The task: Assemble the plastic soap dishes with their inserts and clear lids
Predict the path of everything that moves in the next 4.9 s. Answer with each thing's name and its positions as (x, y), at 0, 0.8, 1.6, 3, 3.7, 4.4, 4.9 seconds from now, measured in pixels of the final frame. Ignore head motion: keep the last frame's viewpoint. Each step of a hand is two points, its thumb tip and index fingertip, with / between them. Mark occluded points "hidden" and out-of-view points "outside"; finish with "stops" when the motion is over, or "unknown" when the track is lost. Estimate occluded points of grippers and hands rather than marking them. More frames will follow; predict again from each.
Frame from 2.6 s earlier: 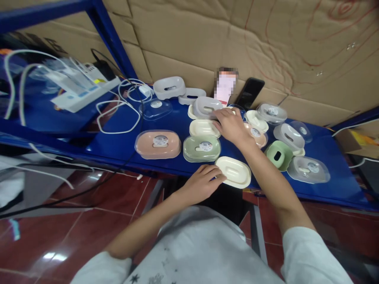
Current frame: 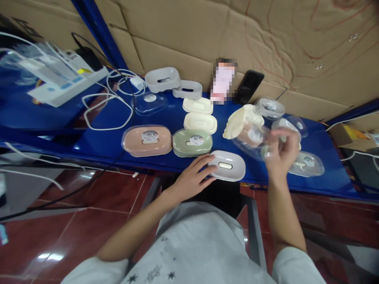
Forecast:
gray slotted insert: (226, 165) (231, 165) (227, 167) (220, 151) (213, 152) (225, 141) (225, 141)
clear lid with sticker: (253, 138) (233, 163) (229, 165) (222, 149) (214, 150) (226, 139) (226, 139)
clear lid with sticker: (149, 103) (149, 103) (149, 103) hidden (168, 113) (235, 172) (224, 166)
green slotted insert: (266, 151) (266, 151) (266, 151) (266, 151) (266, 151) (276, 150) (277, 150)
left hand: (214, 177)/(218, 169) (212, 175)/(220, 158) (210, 176)/(216, 162) unknown
right hand: (273, 134)/(269, 131) (233, 180)/(238, 157) (228, 181)/(231, 162) (222, 164)/(224, 146) (214, 167)/(221, 144) (272, 163)/(271, 158) (296, 163)/(300, 152)

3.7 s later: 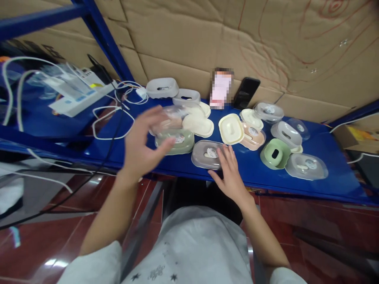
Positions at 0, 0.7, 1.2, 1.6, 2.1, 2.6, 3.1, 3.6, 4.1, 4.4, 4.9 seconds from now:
gray slotted insert: (208, 155) (213, 142) stops
clear lid with sticker: (210, 153) (213, 140) stops
clear lid with sticker: (168, 120) (236, 175) (225, 169) (225, 170) (219, 168) (220, 166) (221, 167) (246, 166) (255, 158) (253, 157) (251, 159)
cream soap dish base: (232, 129) (232, 129) (232, 129) (234, 122) (254, 161) (259, 165) (259, 165) hidden hidden hidden hidden
green slotted insert: (275, 154) (277, 153) (277, 153) (277, 153) (277, 153) (276, 151) (258, 162) (251, 164) (255, 160) (253, 160) (251, 161)
left hand: (174, 137)/(166, 118) (228, 190)/(231, 177) (213, 182)/(220, 170) (213, 181)/(220, 170) (212, 180)/(215, 168) (212, 179)/(215, 166) (212, 180)/(214, 166) (233, 179)/(239, 163) (246, 168)/(253, 156) (244, 170)/(252, 154) (239, 171)/(246, 158)
right hand: (213, 170)/(219, 148) (271, 166)/(272, 162) (297, 166)/(301, 154) (237, 131)/(243, 117) (261, 176)/(255, 167) (270, 159)/(272, 154) (252, 176)/(255, 168) (269, 176)/(267, 161) (258, 175)/(264, 160) (254, 174)/(260, 158) (254, 176)/(259, 162)

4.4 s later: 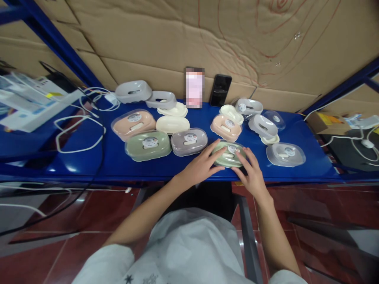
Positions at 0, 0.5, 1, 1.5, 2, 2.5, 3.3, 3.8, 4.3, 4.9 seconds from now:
clear lid with sticker: (230, 152) (229, 154) (229, 155) (232, 153) (232, 152) (245, 148) stops
green slotted insert: (229, 155) (228, 157) (228, 156) (231, 155) (231, 154) (244, 150) stops
gray slotted insert: (161, 99) (161, 99) (161, 99) (161, 99) (164, 88) (221, 137) (207, 171) (224, 151) (196, 161) (198, 160)
cream soap dish base: (172, 125) (172, 125) (172, 125) (172, 125) (172, 125) (172, 125) (175, 101) (193, 171) (192, 172) (196, 160)
gray slotted insert: (133, 92) (133, 92) (133, 92) (127, 90) (113, 90) stops
left hand: (223, 166)/(228, 149) (219, 167)/(224, 154) (215, 166)/(222, 154) (149, 103)/(147, 94) (163, 97)/(164, 93) (193, 131)/(203, 128) (170, 115)/(169, 112) (189, 183)/(194, 181) (188, 176)/(186, 159) (142, 116)/(149, 107)
right hand: (234, 168)/(236, 152) (234, 170)/(235, 156) (234, 170)/(236, 156) (235, 168)/(239, 154) (234, 168)/(241, 153) (220, 157)/(226, 147) (214, 185)/(217, 176) (228, 165)/(229, 160) (204, 179)/(195, 171) (207, 174)/(201, 161)

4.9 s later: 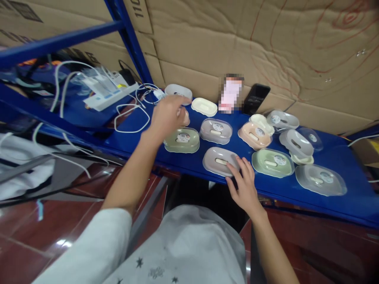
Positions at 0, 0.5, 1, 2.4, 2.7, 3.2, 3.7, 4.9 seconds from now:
green soap dish with clear lid: (182, 140) (182, 140) (182, 140) (182, 140) (182, 140) (180, 139) (169, 134) (169, 133)
gray slotted insert: (178, 93) (181, 94) (208, 108) (208, 108) (208, 108) (208, 108) (193, 103) (185, 101)
left hand: (183, 112)/(190, 105) (180, 94)/(176, 92) unknown
right hand: (228, 178)/(226, 163) (227, 177)/(224, 165) (227, 177)/(223, 165) (224, 177)/(224, 160) (225, 177)/(222, 162) (218, 148)/(219, 134) (196, 113)/(194, 108) (206, 104)/(205, 104)

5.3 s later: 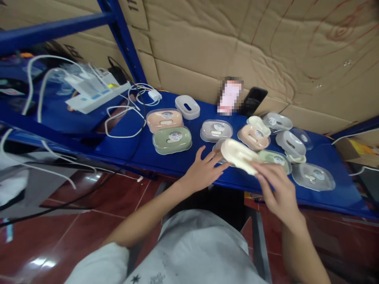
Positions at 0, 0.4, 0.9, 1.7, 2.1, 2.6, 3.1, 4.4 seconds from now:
gray slotted insert: (219, 149) (230, 139) stops
clear lid with sticker: (220, 146) (230, 136) stops
gray slotted insert: (188, 106) (190, 107) (203, 99) (207, 159) (196, 161) (195, 146) stops
cream soap dish base: (240, 155) (235, 166) (232, 163) (232, 163) (232, 163) (232, 163) (232, 163) hidden
gray slotted insert: (291, 143) (291, 143) (291, 143) (256, 161) (235, 160) stops
clear lid with sticker: (273, 121) (273, 121) (273, 121) (273, 121) (273, 121) (273, 121) (278, 119) (238, 161)
left hand: (222, 172)/(229, 165) (191, 117)/(196, 111) (204, 108)/(197, 104) (202, 178)/(209, 169) (198, 176)/(199, 167) (201, 157)/(209, 148) (222, 176)/(224, 169) (212, 170)/(217, 161)
right hand: (256, 175)/(249, 160) (247, 185)/(236, 173) (296, 167)/(291, 155) (261, 175)/(256, 164) (234, 173)/(226, 162) (257, 159)/(252, 145) (273, 128)/(282, 117) (235, 177)/(240, 160)

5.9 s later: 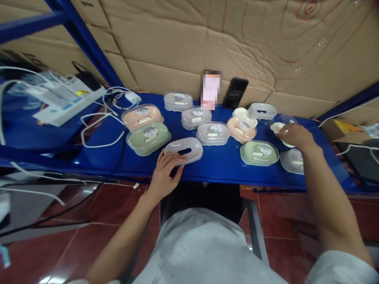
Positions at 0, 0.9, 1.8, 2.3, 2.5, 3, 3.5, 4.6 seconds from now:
gray slotted insert: (184, 151) (178, 148) (178, 148) (178, 148) (178, 148) (178, 148) (178, 148) (197, 157)
cream soap dish base: (282, 132) (215, 166) (208, 170) (211, 165) (210, 164) hidden hidden hidden
gray slotted insert: (262, 111) (262, 113) (210, 162) (212, 164) (211, 163) (212, 165) (211, 163) (246, 149)
clear lid with sticker: hidden hidden (260, 118) (261, 117) (270, 116) (214, 161) (212, 161) (248, 147)
left hand: (181, 165)/(186, 163) (205, 177)/(205, 173) (202, 175)/(205, 168) (202, 175)/(205, 168) (201, 177)/(205, 166) (202, 176)/(198, 154) (201, 175)/(200, 157) (193, 171)/(198, 166)
right hand: (275, 131)/(281, 134) (264, 116)/(266, 112) (217, 180)/(206, 171) (255, 116)/(261, 110) (266, 118)/(270, 113) (221, 177)/(222, 156) (216, 178)/(212, 161) (269, 140)/(266, 129)

